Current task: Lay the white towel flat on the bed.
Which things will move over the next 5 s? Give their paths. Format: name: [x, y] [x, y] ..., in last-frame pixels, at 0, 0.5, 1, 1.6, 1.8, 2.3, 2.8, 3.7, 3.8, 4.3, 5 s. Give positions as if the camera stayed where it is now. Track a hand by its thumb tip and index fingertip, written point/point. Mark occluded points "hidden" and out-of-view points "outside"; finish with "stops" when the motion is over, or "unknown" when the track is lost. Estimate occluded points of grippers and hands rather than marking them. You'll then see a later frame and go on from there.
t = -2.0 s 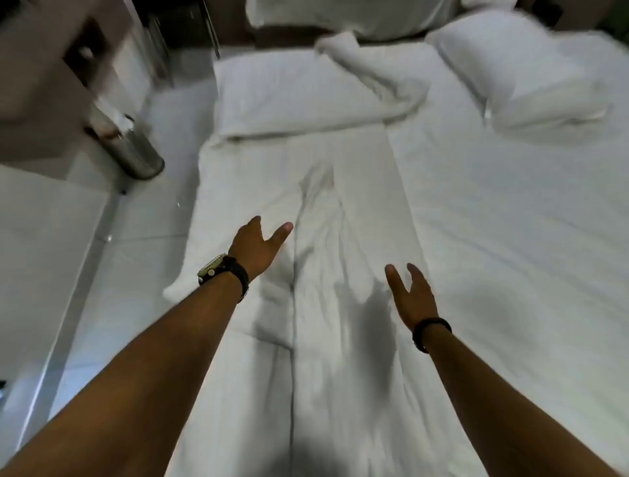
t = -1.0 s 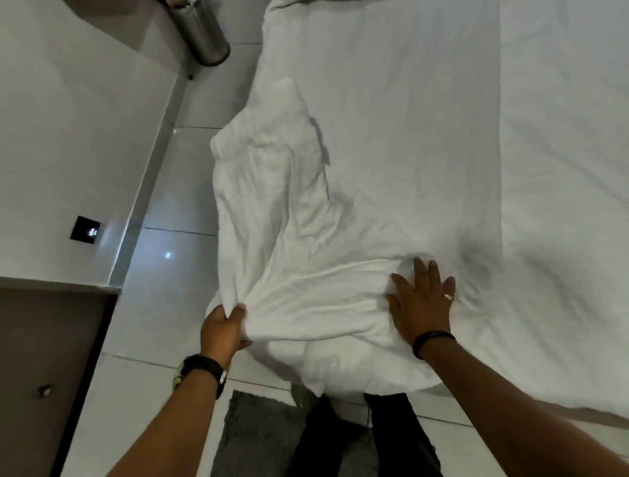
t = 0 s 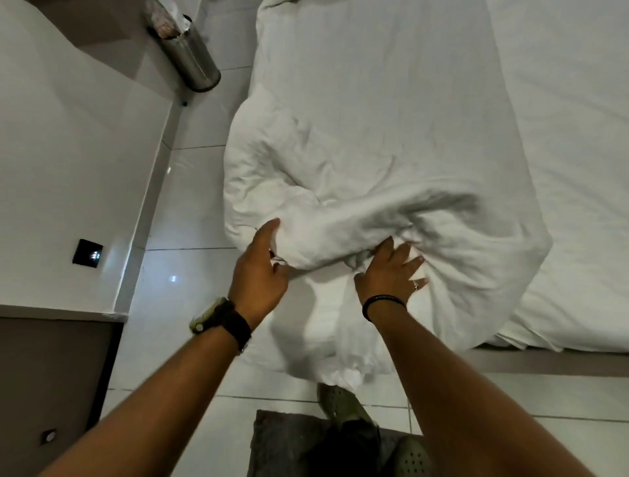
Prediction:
large white towel: [378, 167] [371, 186] [365, 186] [367, 184] [378, 162] stops
left hand: [282, 262]/[281, 222] [268, 263]/[271, 245] [242, 348]/[252, 329] [308, 373]/[308, 343] [345, 309]/[334, 270] [335, 256]/[323, 224] [325, 229]/[308, 190] [320, 132]/[299, 100] [319, 131]/[300, 101] [316, 129]/[297, 105] [312, 136]/[295, 104]
right hand: [361, 278]/[394, 241] [495, 320]/[498, 298] [534, 381]/[525, 352] [441, 364]/[447, 333] [374, 305]/[381, 275] [366, 238]/[377, 216] [449, 200]/[479, 184] [389, 112]/[402, 98] [334, 130]/[331, 117] [403, 56]/[432, 41] [426, 55]/[450, 47]

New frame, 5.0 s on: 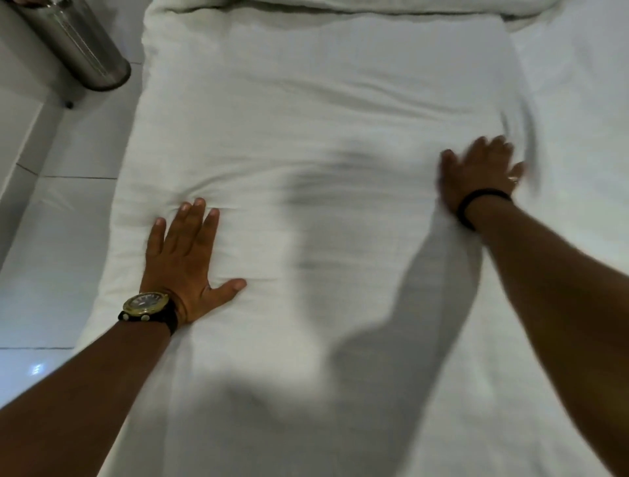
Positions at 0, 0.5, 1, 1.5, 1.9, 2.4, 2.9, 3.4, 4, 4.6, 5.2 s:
left hand: [239, 277]/[210, 210] [240, 276]/[211, 209] [242, 276]/[214, 209] [241, 278]/[211, 211] [243, 279]/[217, 212] [244, 252]/[303, 221] [284, 206]/[329, 158] [286, 199]/[337, 164] [370, 176]/[421, 188] [256, 160]/[317, 166] [227, 115]/[285, 112]
right hand: [440, 155]/[475, 145] [484, 363]/[541, 361] [258, 371]/[324, 359] outside [264, 471]/outside outside outside [337, 224]/[370, 254] [350, 225]/[386, 253] [353, 239]/[389, 261] [213, 171]/[244, 207]

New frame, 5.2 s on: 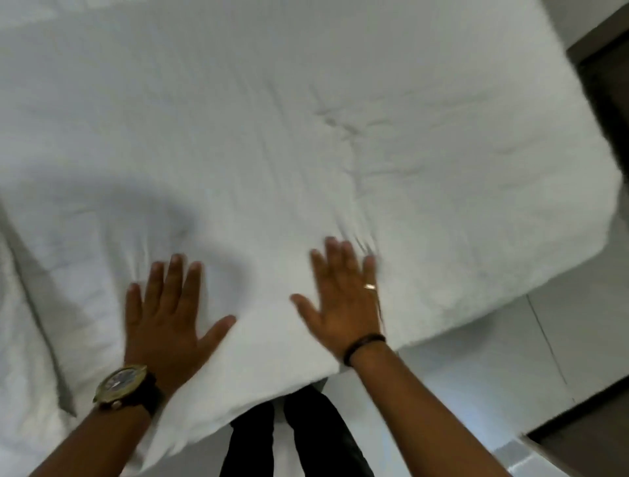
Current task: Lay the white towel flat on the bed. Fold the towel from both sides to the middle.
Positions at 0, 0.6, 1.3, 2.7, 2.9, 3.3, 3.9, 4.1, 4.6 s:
large white towel: [265, 177] [265, 177] [234, 185] [154, 213] [154, 209] [135, 237] [51, 268] [56, 272] [107, 262]
left hand: [228, 317]/[195, 265] [128, 368]/[131, 296] outside outside outside outside outside outside outside
right hand: [297, 295]/[317, 254] [288, 320]/[317, 286] outside/[1, 334] outside outside outside outside outside outside

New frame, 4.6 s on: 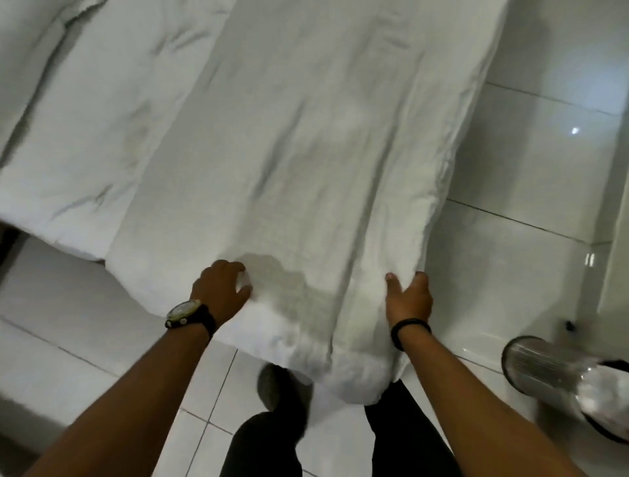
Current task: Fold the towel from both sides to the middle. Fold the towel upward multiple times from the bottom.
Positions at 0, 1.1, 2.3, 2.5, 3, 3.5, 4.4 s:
large white towel: [324, 157] [332, 167] [343, 116] [343, 116] [343, 116] [343, 116] [327, 192]
left hand: [249, 289]/[240, 270] [161, 247]/[134, 227] [284, 141]/[279, 97] [288, 139]/[281, 97] [288, 141]/[282, 102] [279, 139]/[273, 105] [123, 311]/[123, 299]
right hand: [394, 275]/[412, 278] [323, 302]/[371, 313] [385, 162]/[427, 153] [391, 128]/[435, 124] [382, 81]/[413, 70] [402, 223]/[419, 233] [332, 415]/[345, 414]

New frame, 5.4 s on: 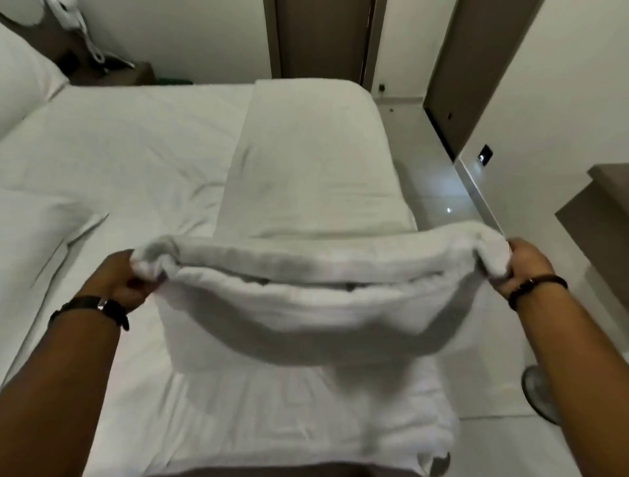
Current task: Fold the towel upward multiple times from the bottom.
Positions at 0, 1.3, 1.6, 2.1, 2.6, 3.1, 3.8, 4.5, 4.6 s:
large white towel: [314, 256] [321, 251] [318, 246] [315, 258] [312, 334] [315, 228] [313, 217] stops
left hand: [154, 249]/[162, 253] [231, 325]/[255, 297] [236, 325]/[252, 299] [192, 392]/[218, 355] outside [193, 220]/[200, 188] [242, 316]/[227, 263] [224, 323]/[237, 273] [226, 331]/[241, 281]
right hand: [498, 244]/[479, 232] [420, 332]/[400, 305] [432, 337]/[411, 308] [442, 382]/[418, 345] outside [440, 204]/[430, 194] [383, 272]/[413, 251] [419, 281]/[431, 274] [378, 296]/[388, 271]

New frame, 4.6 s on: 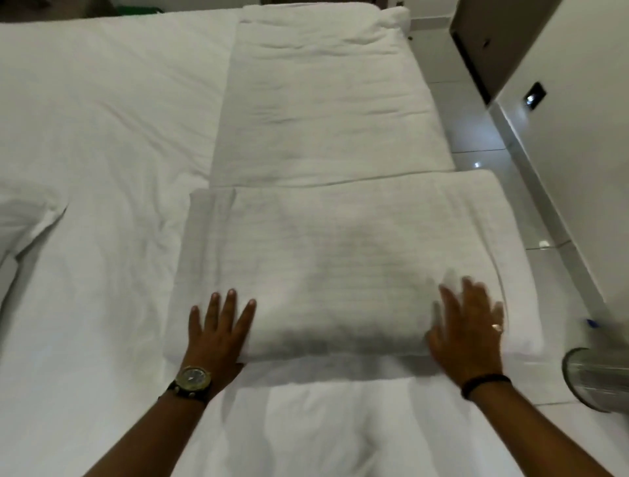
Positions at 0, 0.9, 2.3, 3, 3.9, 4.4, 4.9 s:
large white towel: [344, 216] [349, 284] [346, 152] [354, 271] [359, 317] stops
left hand: [233, 374]/[247, 306] outside/[242, 426] [249, 219]/[262, 187] [206, 460]/[234, 404] [283, 333]/[261, 288] [303, 391]/[273, 338] outside/[286, 417]
right hand: [436, 326]/[450, 290] outside/[448, 432] [408, 205]/[405, 177] [482, 437]/[458, 382] [466, 294]/[505, 272] [457, 349]/[492, 319] outside/[433, 411]

